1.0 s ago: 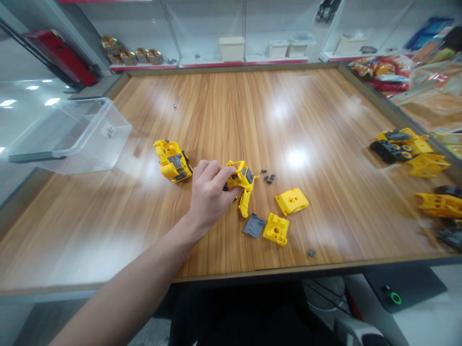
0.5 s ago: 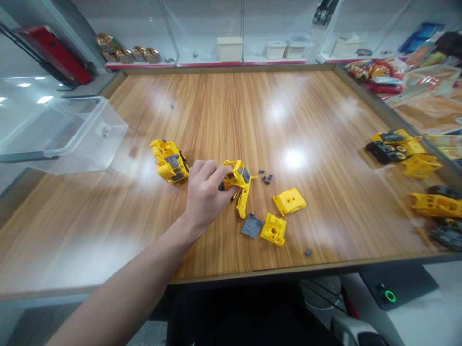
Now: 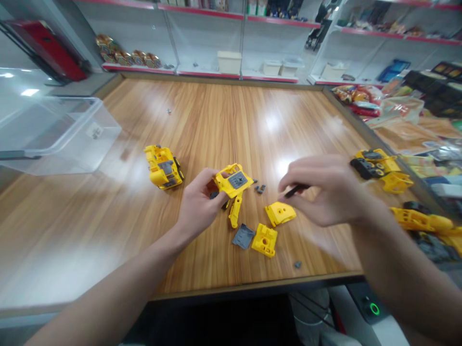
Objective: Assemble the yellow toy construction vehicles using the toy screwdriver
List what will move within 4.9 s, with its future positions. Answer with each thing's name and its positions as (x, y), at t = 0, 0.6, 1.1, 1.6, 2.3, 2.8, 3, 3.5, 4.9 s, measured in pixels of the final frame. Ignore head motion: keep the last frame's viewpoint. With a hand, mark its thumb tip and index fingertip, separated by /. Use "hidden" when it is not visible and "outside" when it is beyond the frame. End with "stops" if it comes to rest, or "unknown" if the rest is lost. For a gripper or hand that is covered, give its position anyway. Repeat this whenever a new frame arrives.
yellow toy truck cab: (232, 181) (232, 187) (234, 193) (252, 211) (241, 210) (237, 202) (236, 200) (239, 203) (241, 208)
black toy screwdriver: hidden (252, 226) (270, 196) (289, 207) (277, 216) (269, 207) (271, 208) (285, 197) (275, 196)
gray toy roof panel: (243, 236) (244, 239) (253, 204) (271, 212) (253, 213) (252, 207) (250, 211) (257, 208) (256, 207)
left hand: (233, 189)/(229, 182) (228, 192)/(233, 185) (234, 191)/(230, 177) (256, 216)/(258, 197) (253, 216)/(254, 196) (247, 208)/(244, 188) (246, 205)/(242, 187) (249, 210)/(247, 190) (248, 213)/(250, 195)

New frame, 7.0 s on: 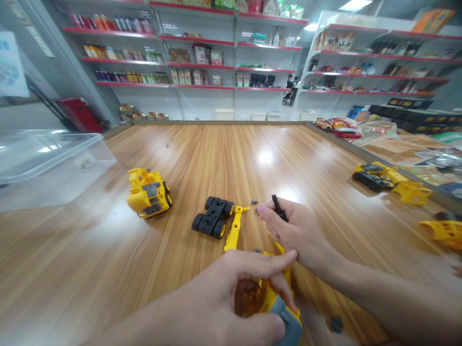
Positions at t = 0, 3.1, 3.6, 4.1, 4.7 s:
yellow toy truck cab: (263, 298) outside (224, 226) (214, 276) (223, 301)
black toy screwdriver: (279, 210) (284, 234) (263, 241) (265, 235) (265, 252)
gray toy roof panel: (287, 324) hidden (204, 219) (207, 260) (219, 284)
small gray toy screw: hidden hidden (257, 255) (251, 257) (239, 261)
left hand: (286, 325)/(312, 281) (296, 324)/outside (210, 198)/(219, 189) (230, 229)/(238, 242) (237, 259)/(243, 270)
right hand: (260, 206)/(266, 221) (273, 252)/(259, 268) (258, 247)/(254, 248) (252, 241)/(251, 241) (236, 276)/(242, 262)

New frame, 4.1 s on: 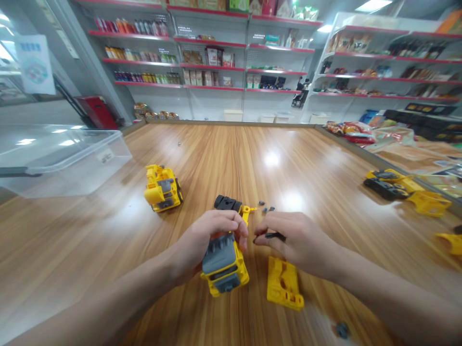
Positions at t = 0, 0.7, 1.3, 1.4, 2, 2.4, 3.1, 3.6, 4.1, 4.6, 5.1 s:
yellow toy truck cab: (225, 269) (233, 293) (230, 292) (230, 293) (231, 295) (231, 295) (231, 295) (231, 296) (231, 298) stops
black toy screwdriver: (274, 235) (274, 252) (277, 244) (274, 249) (273, 250) (272, 251) (272, 253) (273, 254) stops
gray toy roof panel: (219, 254) (229, 277) (226, 274) (226, 275) (227, 276) (227, 276) (228, 276) (228, 278) stops
small gray toy screw: (258, 256) (248, 258) (245, 255) (246, 256) (247, 255) (246, 256) (246, 257) (246, 258) stops
left hand: (241, 227)/(248, 240) (247, 256)/(253, 266) (243, 252)/(248, 263) (244, 252)/(249, 263) (245, 253)/(252, 263) (246, 253)/(253, 264) (245, 253)/(254, 262) (245, 253)/(258, 264) (246, 255)/(256, 269) stops
right hand: (260, 240)/(259, 240) (246, 271)/(251, 258) (266, 252)/(264, 252) (265, 257)/(260, 257) (262, 259)/(258, 257) (262, 261)/(256, 258) (260, 262)/(253, 258) (259, 263)/(255, 259) (258, 263)/(253, 262) stops

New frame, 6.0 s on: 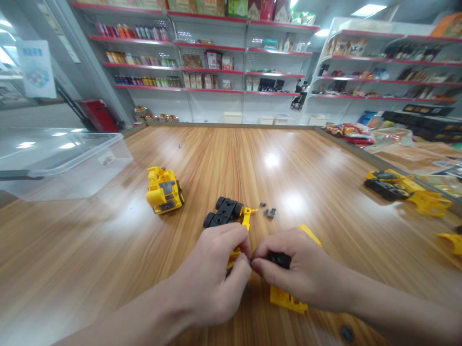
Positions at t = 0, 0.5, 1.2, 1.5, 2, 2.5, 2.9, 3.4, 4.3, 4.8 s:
yellow toy truck cab: (234, 261) (240, 276) (241, 272) (244, 256) (265, 216) (269, 211) (268, 211) (265, 215) (256, 231) (243, 218)
black toy screwdriver: (277, 259) (277, 271) (275, 253) (288, 238) (295, 227) (296, 220) (294, 220) (290, 221) (289, 227) (290, 227)
gray toy roof panel: (238, 289) (244, 290) (236, 279) (237, 241) (275, 207) (280, 204) (277, 204) (273, 210) (258, 210) hidden
small gray toy screw: (249, 267) (250, 270) (245, 255) hidden hidden hidden hidden hidden hidden hidden
left hand: (246, 257)/(245, 267) (247, 260)/(247, 270) (245, 248)/(249, 257) (233, 215)/(244, 217) (250, 224)/(255, 206) (211, 211)/(219, 194) (230, 222)/(226, 203) (219, 230)/(231, 211) (254, 239)/(242, 228) (244, 214)/(234, 201)
right hand: (258, 267)/(263, 279) (261, 273)/(268, 287) (266, 256)/(266, 263) (264, 262)/(257, 230) (274, 233)/(269, 216) (278, 220)/(277, 218) (276, 218)/(274, 217) (276, 226)/(272, 219) (275, 231)/(255, 227) (272, 225)/(263, 224)

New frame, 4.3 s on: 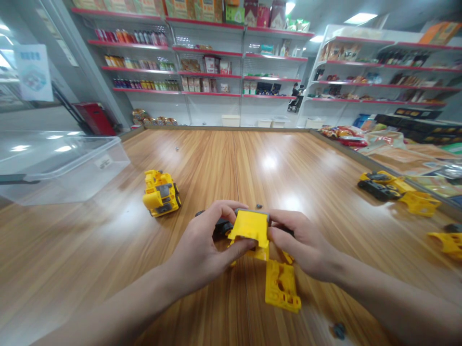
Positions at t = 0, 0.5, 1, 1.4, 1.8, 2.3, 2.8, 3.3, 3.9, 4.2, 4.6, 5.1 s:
yellow toy truck cab: (250, 232) (238, 219) (250, 224) (248, 232) (244, 237) (244, 237) (246, 233) (218, 204) (246, 240) (260, 210) (263, 209) (264, 203)
black toy screwdriver: (282, 228) (283, 227) (282, 227) (280, 230) (280, 235) (279, 235) (282, 231) (289, 206) (281, 240) (286, 219) (287, 205) (287, 219)
gray toy roof panel: (253, 211) hidden hidden hidden (229, 246) (230, 245) (230, 241) (235, 241) (240, 241) (255, 205) (263, 196) (273, 191)
black wheeled toy chassis: (219, 228) (219, 228) (219, 228) (219, 228) (219, 228) (219, 228) (219, 228) (219, 228) (219, 228) (219, 228) (223, 223) (225, 220)
left hand: (249, 240)/(236, 229) (239, 215)/(229, 203) (245, 226)/(250, 207) (255, 248)/(252, 210) (265, 269)/(253, 227) (261, 264)/(255, 225) (257, 258)/(254, 219) (217, 199)/(234, 203) (250, 252)/(253, 208) (242, 241)/(225, 189) (226, 234)/(218, 226) (230, 229)/(219, 217)
right hand: (268, 231)/(250, 228) (266, 226)/(257, 225) (262, 225)/(257, 225) (261, 231)/(261, 231) (261, 241)/(259, 238) (259, 246)/(259, 238) (260, 242)/(261, 233) (276, 201)/(275, 211) (256, 258)/(249, 216) (263, 223)/(265, 202) (269, 205)/(264, 203) (273, 198)/(268, 216)

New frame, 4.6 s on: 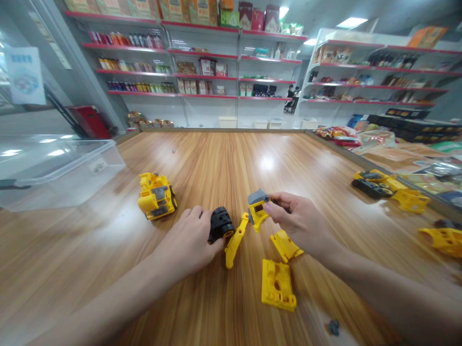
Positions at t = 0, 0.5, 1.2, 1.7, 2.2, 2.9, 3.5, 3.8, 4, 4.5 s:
yellow toy truck cab: (258, 210) (258, 203) (266, 194) (260, 200) (253, 207) (247, 230) (239, 254) (242, 260) (243, 261) (244, 253)
black toy screwdriver: (282, 205) (282, 218) (289, 216) (287, 223) (285, 229) (282, 223) (277, 236) (279, 239) (280, 240) (280, 235)
gray toy roof panel: (258, 197) (267, 192) (283, 183) (273, 190) (265, 196) (255, 212) (250, 231) (251, 240) (253, 243) (255, 232)
black wheeled toy chassis: (219, 224) (220, 221) (225, 217) (232, 220) (243, 236) (238, 253) (245, 283) (248, 285) (248, 286) (240, 283)
left hand: (222, 236)/(214, 227) (226, 231)/(215, 218) (225, 215)/(236, 213) (234, 220)/(241, 211) (235, 223)/(248, 217) (236, 222)/(254, 224) (237, 226)/(255, 258) (237, 224)/(256, 257) (239, 229)/(256, 257) (237, 223)/(261, 247)
right hand: (264, 205)/(259, 204) (268, 199)/(263, 216) (282, 193)/(270, 207) (273, 203)/(264, 207) (265, 210)/(257, 204) (264, 230)/(248, 217) (258, 255)/(243, 223) (263, 260)/(246, 229) (264, 261)/(248, 230) (265, 253)/(252, 225)

